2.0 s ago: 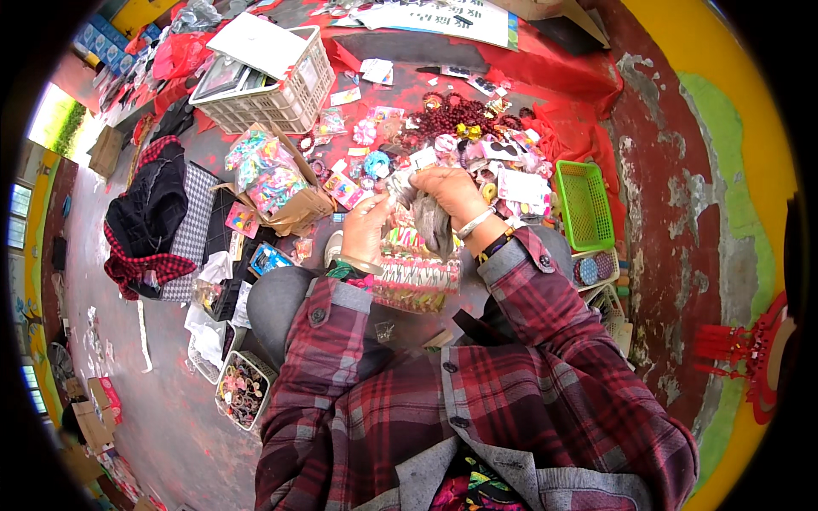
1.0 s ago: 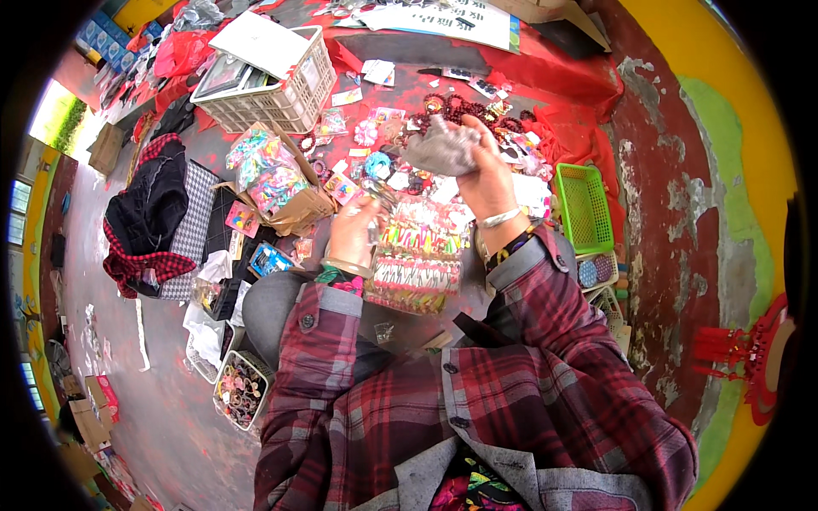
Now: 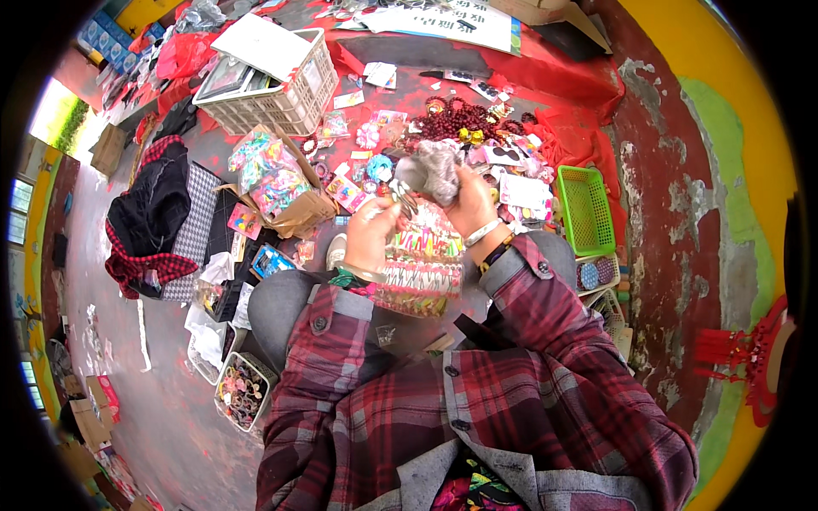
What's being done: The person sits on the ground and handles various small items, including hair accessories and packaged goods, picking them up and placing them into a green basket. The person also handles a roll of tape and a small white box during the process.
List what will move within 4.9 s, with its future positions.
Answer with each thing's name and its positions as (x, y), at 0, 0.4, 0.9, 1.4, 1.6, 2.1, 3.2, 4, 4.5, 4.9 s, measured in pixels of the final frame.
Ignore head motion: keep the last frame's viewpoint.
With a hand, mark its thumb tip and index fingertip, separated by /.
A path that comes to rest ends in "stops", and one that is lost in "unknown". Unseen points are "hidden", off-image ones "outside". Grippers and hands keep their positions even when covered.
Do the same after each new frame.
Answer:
gray wiping cloth: (432, 171) (406, 198) (415, 205) (413, 201) (433, 179) (400, 199) (418, 209) (466, 249) (600, 255) (544, 334)
small card of metal hair clips: (403, 199) (388, 205) (395, 198) (379, 197) (377, 193) (377, 204) (403, 206) (525, 211) (594, 218) (547, 308)
left hand: (396, 208)/(399, 207) (389, 209)/(395, 211) (393, 206)/(394, 200) (375, 200)/(373, 197) (363, 195)/(360, 195) (387, 210)/(388, 201) (400, 208)/(401, 205) (387, 208)/(395, 206) (420, 221)/(428, 217) (404, 234)/(414, 218)
right hand: (449, 165)/(434, 158) (401, 206)/(397, 191) (404, 197)/(408, 194) (404, 205)/(397, 192) (424, 174)/(421, 169) (391, 215)/(389, 199) (408, 203)/(410, 189) (463, 210)/(449, 210) (604, 229)/(598, 229) (545, 313)/(547, 320)

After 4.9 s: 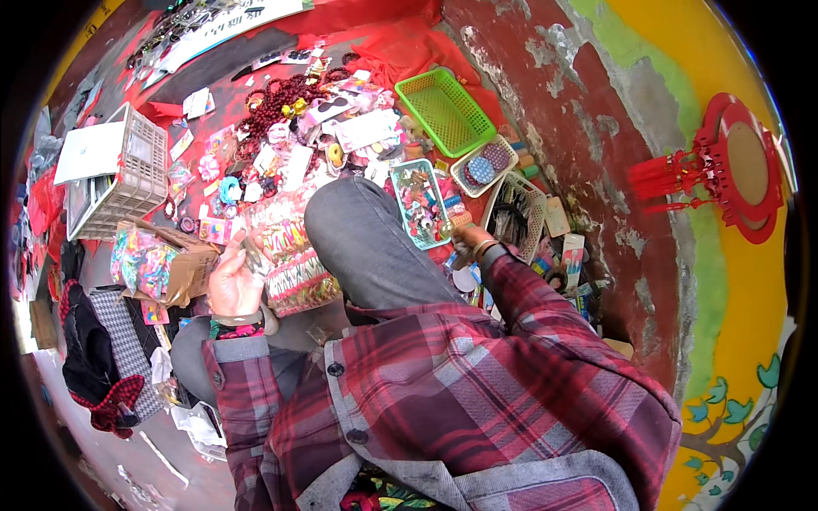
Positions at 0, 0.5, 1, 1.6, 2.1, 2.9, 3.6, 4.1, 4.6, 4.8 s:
gray wiping cloth: (461, 250) (437, 192) (283, 222) stops
left hand: (238, 253)/(242, 231) (242, 244)/(250, 227) (228, 237)/(227, 223) (224, 238)/(229, 227) (222, 239)/(230, 228) (224, 241)/(229, 230) (220, 241)/(227, 230) (219, 242)/(225, 232) (223, 243)/(229, 233) (227, 244)/(228, 231)
right hand: (451, 229)/(456, 235) (435, 160)/(427, 170) (246, 204)/(249, 200) (254, 207)/(250, 207) (255, 207)/(250, 209) stops

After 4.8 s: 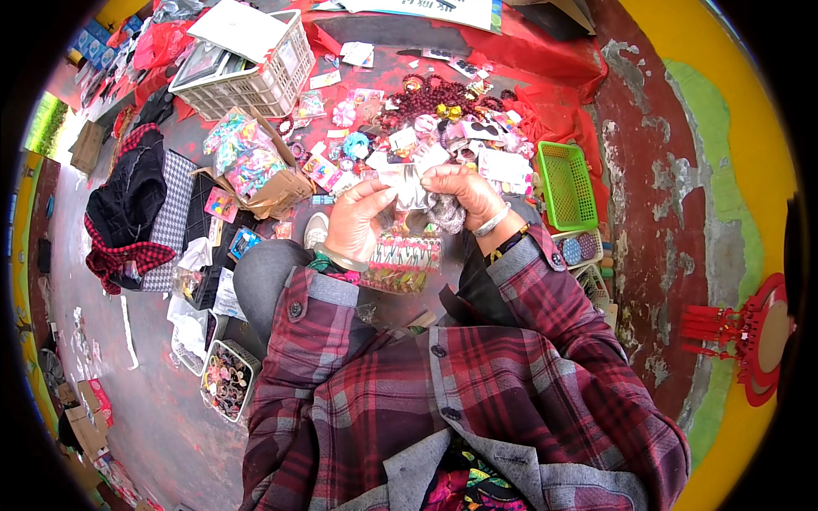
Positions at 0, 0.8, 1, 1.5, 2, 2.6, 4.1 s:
gray wiping cloth: (445, 211) (440, 207) (441, 210) (436, 215) (420, 206) (400, 196) (420, 208)
small card of brown hair clips: (409, 187) (404, 186) (402, 185) (405, 195) (318, 172) hidden (399, 202)
left hand: (387, 192)/(394, 182) (393, 198)/(397, 188) (393, 200)/(402, 192) (398, 208)/(403, 204) (316, 187)/(323, 177) (386, 210)/(395, 199) (397, 207)/(406, 217)
right hand: (429, 182)/(420, 182) (424, 181)/(420, 182) (425, 183)/(421, 183) (421, 195)/(418, 197) (405, 250)/(397, 240) (416, 181)/(406, 155) (412, 181)/(412, 171)

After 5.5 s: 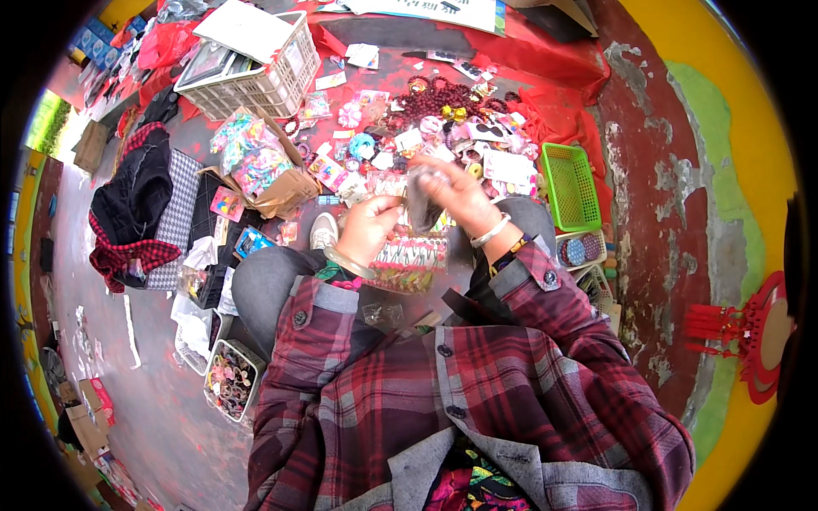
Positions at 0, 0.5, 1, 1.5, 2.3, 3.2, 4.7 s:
gray wiping cloth: (419, 199) (440, 193) (469, 211) (547, 277) (398, 211) (410, 199) (405, 206)
small card of brown hair clips: (404, 204) (419, 221) (444, 171) (544, 257) hidden hidden hidden
small card of dark hair clips: hidden hidden hidden hidden (355, 180) (373, 167) (370, 171)
left hand: (399, 212)/(407, 208) (409, 226)/(415, 225) (395, 203)/(403, 198) (379, 217)/(387, 188) (334, 168)/(335, 142) (354, 178)/(357, 172) (355, 185)/(351, 178)
right hand: (422, 184)/(414, 169) (436, 174)/(435, 159) (464, 170)/(460, 169) (556, 257)/(554, 257) (372, 184)/(370, 186) (392, 164)/(388, 170) (386, 175)/(382, 179)

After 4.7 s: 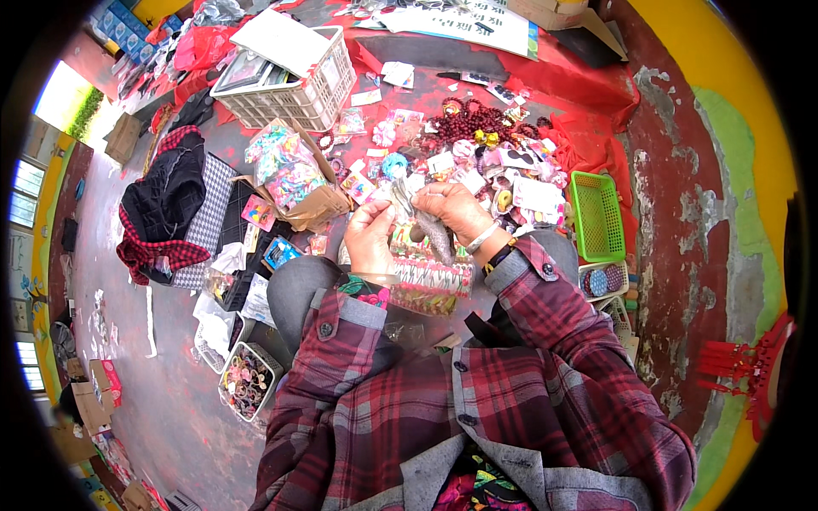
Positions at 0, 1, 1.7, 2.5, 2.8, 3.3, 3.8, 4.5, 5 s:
gray wiping cloth: (435, 234) (434, 233) (444, 232) (444, 237) (446, 239) (447, 229) (440, 242) (417, 231) (398, 222)
small card of dark hair clips: (403, 197) (402, 197) (410, 195) (409, 197) (406, 201) (387, 199) (400, 198) (363, 193) (391, 207)
left hand: (388, 209)/(384, 202) (390, 210)/(388, 202) (394, 210)/(400, 200) (390, 208)/(394, 201) (396, 213)/(401, 207) (374, 207)/(377, 201) (387, 210)/(391, 205) (354, 204)/(361, 197) (401, 219)/(409, 210)
right hand: (418, 202)/(414, 205) (418, 200)/(415, 206) (424, 198)/(420, 200) (419, 207)/(417, 209) (419, 212)/(418, 210) (426, 200)/(422, 204) (418, 211)/(414, 216) (410, 326)/(408, 319) (411, 211)/(409, 184)

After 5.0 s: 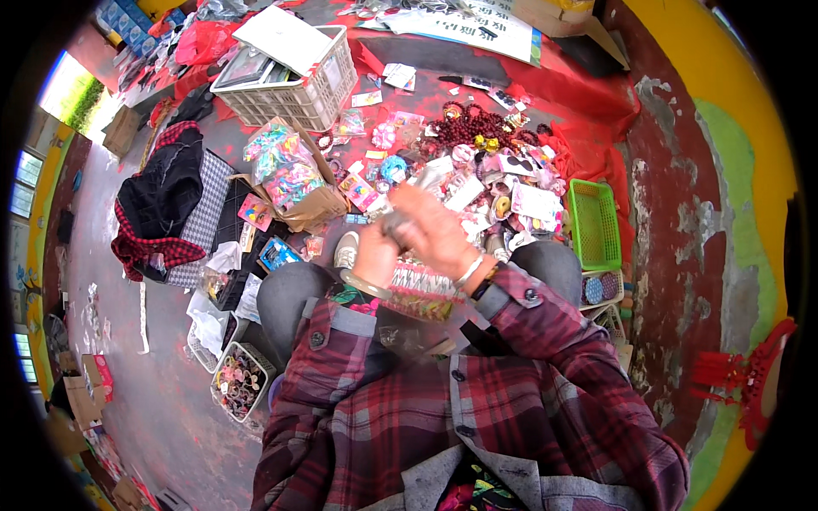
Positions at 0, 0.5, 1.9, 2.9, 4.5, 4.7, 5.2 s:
gray wiping cloth: (397, 227) (443, 206) (446, 207) (397, 246) (550, 324) (541, 317) hidden
small card of dark hair clips: (391, 212) (420, 228) (400, 224) hidden (546, 301) hidden hidden
left hand: (400, 224)/(409, 216) (408, 231)/(421, 221) (388, 219)/(403, 216) (386, 221)/(398, 216) (425, 273)/(424, 268) (426, 273)/(425, 268) (436, 270)/(433, 262)
right hand: (411, 217)/(409, 190) (439, 177)/(438, 180) (441, 181)/(448, 170) (400, 253)/(387, 238) (558, 303)/(558, 311) (537, 307)/(542, 306) (545, 224)/(557, 208)

